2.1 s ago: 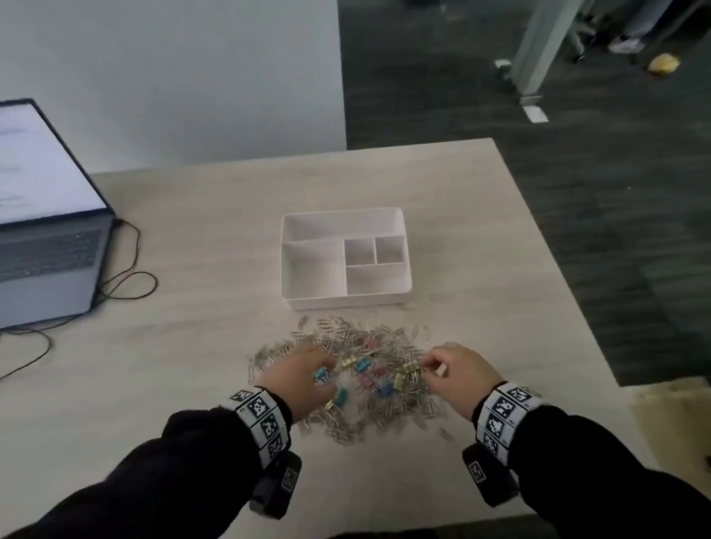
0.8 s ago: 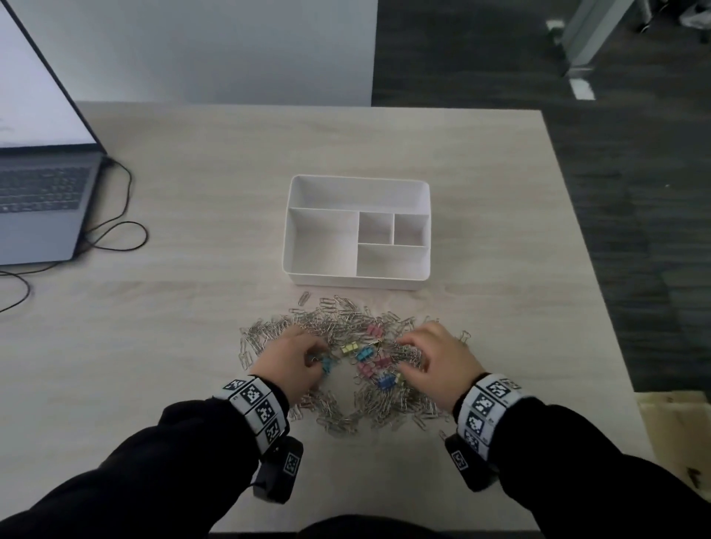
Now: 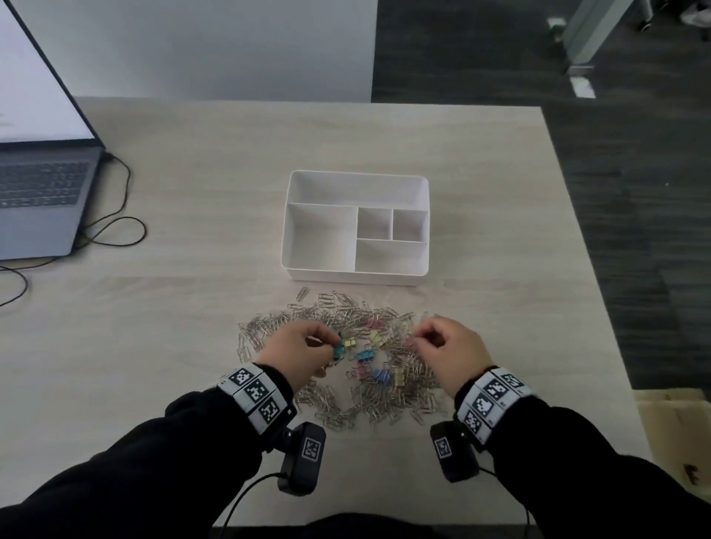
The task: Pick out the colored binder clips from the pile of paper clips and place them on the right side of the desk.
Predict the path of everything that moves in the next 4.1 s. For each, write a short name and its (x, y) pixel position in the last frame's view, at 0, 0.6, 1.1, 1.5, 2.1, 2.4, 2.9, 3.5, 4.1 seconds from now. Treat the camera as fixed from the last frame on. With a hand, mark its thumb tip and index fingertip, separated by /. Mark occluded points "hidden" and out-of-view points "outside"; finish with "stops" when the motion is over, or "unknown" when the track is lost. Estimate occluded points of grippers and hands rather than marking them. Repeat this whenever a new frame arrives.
teal binder clip: (339, 351) (417, 348) (484, 343) (475, 340) (479, 333) stops
teal binder clip: (364, 356) (364, 356) (364, 356) (364, 356) (364, 351) (354, 350) (336, 349) (358, 339) (409, 358)
yellow binder clip: (350, 343) (364, 340) (376, 337) (380, 337) (380, 337) (361, 345) (336, 336) (358, 328) (414, 357)
pink binder clip: (412, 342) (500, 336) stops
pink binder clip: (375, 325) (375, 325) (375, 325) (375, 325) (375, 325) (375, 325) (370, 323) (476, 335) (491, 334)
left hand: (332, 350)/(337, 346) (402, 352)/(404, 344) (367, 339)/(370, 337) (370, 363)/(371, 328) (372, 370)/(382, 336) (358, 361)/(362, 355) (326, 351)/(327, 348) (346, 342)/(349, 335) (397, 367)/(395, 358)
right hand: (411, 339)/(412, 341) (399, 369)/(406, 322) (471, 348)/(457, 328) (470, 354)/(462, 320) (470, 343)/(486, 320) (426, 339)/(424, 329) (367, 321)/(367, 324) (476, 330)/(480, 330) (392, 365)/(388, 353)

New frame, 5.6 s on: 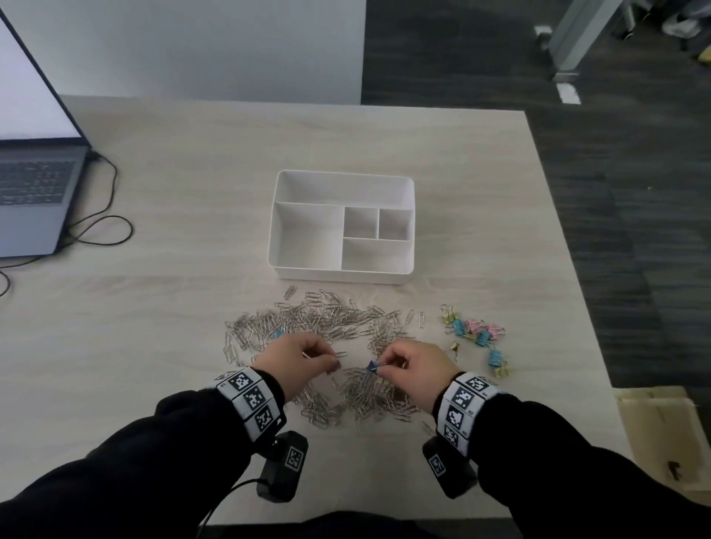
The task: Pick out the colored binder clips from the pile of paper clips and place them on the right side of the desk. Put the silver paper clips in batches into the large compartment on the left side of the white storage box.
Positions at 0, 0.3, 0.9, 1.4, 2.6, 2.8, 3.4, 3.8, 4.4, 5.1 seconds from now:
teal binder clip: (278, 332) (278, 332) (278, 332) (278, 339) (452, 340) hidden hidden hidden hidden hidden
blue binder clip: (372, 367) (441, 330) (450, 322) stops
pink binder clip: (337, 358) (362, 348) hidden hidden hidden hidden hidden hidden hidden hidden
bunch of silver paper clips: hidden hidden hidden hidden hidden hidden hidden (333, 344) (315, 266) (309, 254)
pile of silver paper clips: (333, 358) (333, 358) (333, 358) (333, 358) (333, 358) (333, 358) (324, 354) (317, 347) (295, 336) (295, 336)
left hand: (339, 359)/(335, 363) (351, 349)/(352, 345) (366, 342)/(370, 339) (274, 335)/(277, 318) (314, 328)/(315, 311) (282, 337)/(266, 298) (298, 372)/(295, 327) (295, 354)/(300, 349) (291, 261)/(289, 256) (300, 244)/(312, 232)
right hand: (378, 367)/(380, 368) (448, 330)/(446, 335) (403, 342)/(406, 343) (392, 326)/(397, 334) (451, 341)/(447, 332) (441, 331)/(443, 320) (368, 370)/(363, 337) (363, 355)/(357, 352) (323, 267)/(319, 265) (312, 247)/(298, 236)

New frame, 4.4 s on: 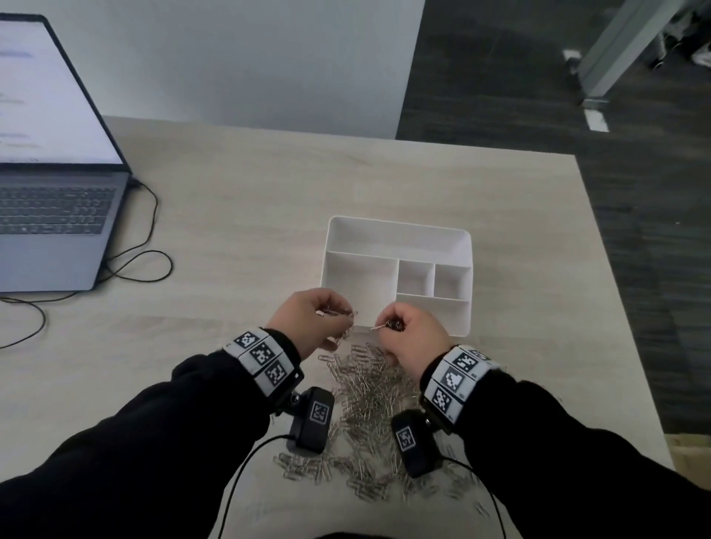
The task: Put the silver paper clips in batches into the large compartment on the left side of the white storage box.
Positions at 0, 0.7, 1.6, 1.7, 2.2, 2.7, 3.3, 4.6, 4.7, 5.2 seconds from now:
bunch of silver paper clips: (367, 322) (358, 307) (353, 302) (353, 302) (353, 302) (353, 302) (353, 302) (353, 302) (353, 302) hidden
bunch of silver paper clips: hidden hidden hidden hidden hidden hidden hidden (367, 363) (366, 351) (358, 299)
pile of silver paper clips: (367, 417) (367, 417) (394, 423) (392, 424) (382, 423) (365, 429) (378, 434) (369, 431) stops
left hand: (348, 322)/(346, 318) (356, 303)/(369, 290) (357, 400)/(356, 349) (368, 410)/(371, 360) (287, 402)/(271, 368) (306, 421)/(292, 376) (324, 456)/(318, 371) (349, 366)/(346, 364) (347, 346)/(346, 343) (354, 281)/(352, 280)
right hand: (382, 332)/(379, 331) (368, 306)/(352, 291) (430, 394)/(434, 358) (415, 405)/(412, 366) (432, 390)/(443, 359) (368, 384)/(371, 343) (387, 418)/(399, 360) (380, 382)/(377, 375) (374, 370)/(372, 364) (369, 313)/(363, 312)

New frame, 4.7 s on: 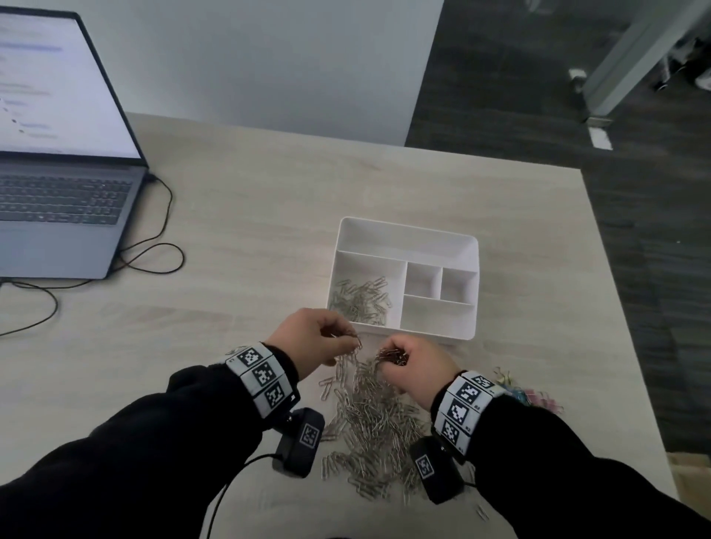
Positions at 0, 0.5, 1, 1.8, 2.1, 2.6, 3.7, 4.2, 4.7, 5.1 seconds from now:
bunch of silver paper clips: (372, 350) (366, 298) (365, 294) (363, 301) hidden hidden hidden hidden hidden hidden
pile of silver paper clips: (372, 428) (372, 428) (372, 428) (391, 434) (397, 442) (394, 444) (381, 437) (379, 433) (385, 429) (378, 432)
left hand: (355, 343)/(354, 340) (364, 280)/(361, 279) (353, 287)/(364, 279) (365, 395)/(364, 343) (380, 433)/(389, 374) (359, 412)/(354, 363) (337, 461)/(316, 443) outside/(311, 496) (358, 473)/(336, 453) (353, 437)/(339, 423)
right hand: (380, 368)/(378, 362) (378, 312)/(372, 311) (378, 302)/(359, 293) (462, 390)/(452, 363) (427, 435)/(414, 389) (493, 438)/(497, 438) (453, 433)/(461, 411) (409, 461)/(427, 430) (423, 470)/(454, 452) (404, 445)/(410, 437)

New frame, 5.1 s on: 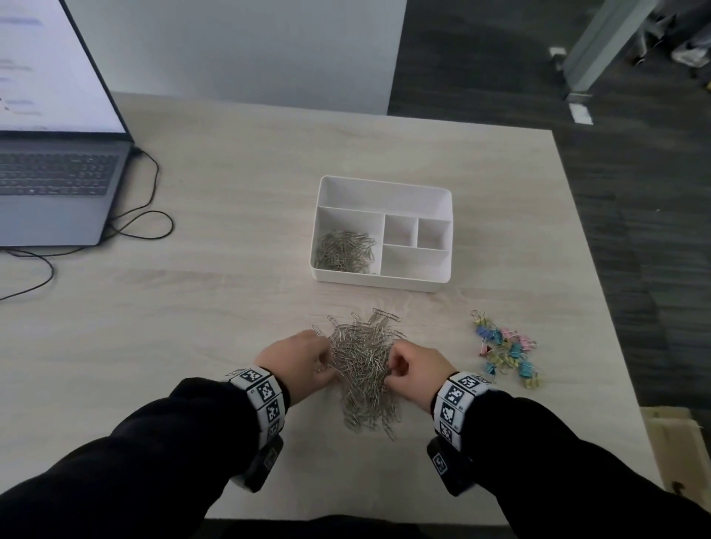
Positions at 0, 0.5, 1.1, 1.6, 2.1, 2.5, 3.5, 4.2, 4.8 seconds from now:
bunch of silver paper clips: hidden (369, 353) (362, 336) (355, 252) (357, 237) (353, 242) hidden hidden hidden
bunch of silver paper clips: hidden hidden hidden hidden hidden hidden (365, 360) (360, 348) (351, 272)
pile of silver paper clips: (363, 369) (369, 369) (363, 376) (363, 376) (363, 376) (363, 376) (367, 375) (364, 386) (364, 386)
left hand: (339, 371)/(327, 361) (349, 388)/(351, 327) (345, 347)/(348, 340) (343, 252)/(344, 249) (351, 226)/(358, 225) (347, 246)/(349, 251) (356, 398)/(355, 325) (345, 350)/(347, 343) (333, 268)/(333, 264)
right hand: (388, 378)/(393, 370) (381, 382)/(385, 332) (380, 348)/(377, 345) (368, 268)/(368, 265) (365, 251)/(358, 248) (374, 263)/(370, 265) (365, 389)/(374, 317) (375, 353)/(372, 343) (368, 288)/(363, 284)

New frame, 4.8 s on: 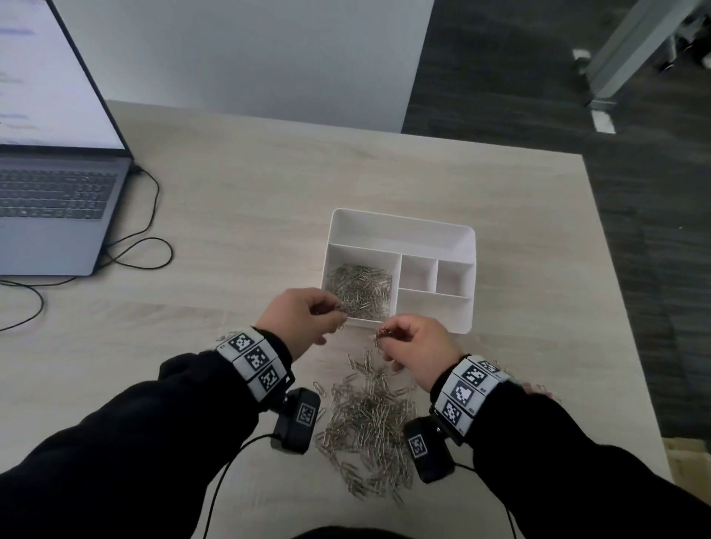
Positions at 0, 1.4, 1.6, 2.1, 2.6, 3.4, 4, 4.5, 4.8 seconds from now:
bunch of silver paper clips: (362, 322) (358, 297) hidden hidden hidden hidden hidden hidden hidden
bunch of silver paper clips: hidden hidden hidden (371, 410) (366, 395) (363, 285) (365, 292) hidden hidden
left hand: (344, 319)/(344, 315) (358, 447)/(350, 350) (359, 485)/(365, 376) (354, 419)/(367, 396) (347, 404)/(352, 395) (357, 280)/(359, 271) (348, 269)/(359, 268) (313, 359)/(321, 322) (338, 398)/(352, 368)
right hand: (381, 344)/(376, 339) (387, 442)/(399, 362) (393, 472)/(396, 380) (385, 421)/(380, 400) (390, 404)/(386, 396) (371, 309)/(368, 301) (394, 297)/(382, 291) (369, 385)/(364, 345) (379, 428)/(363, 387)

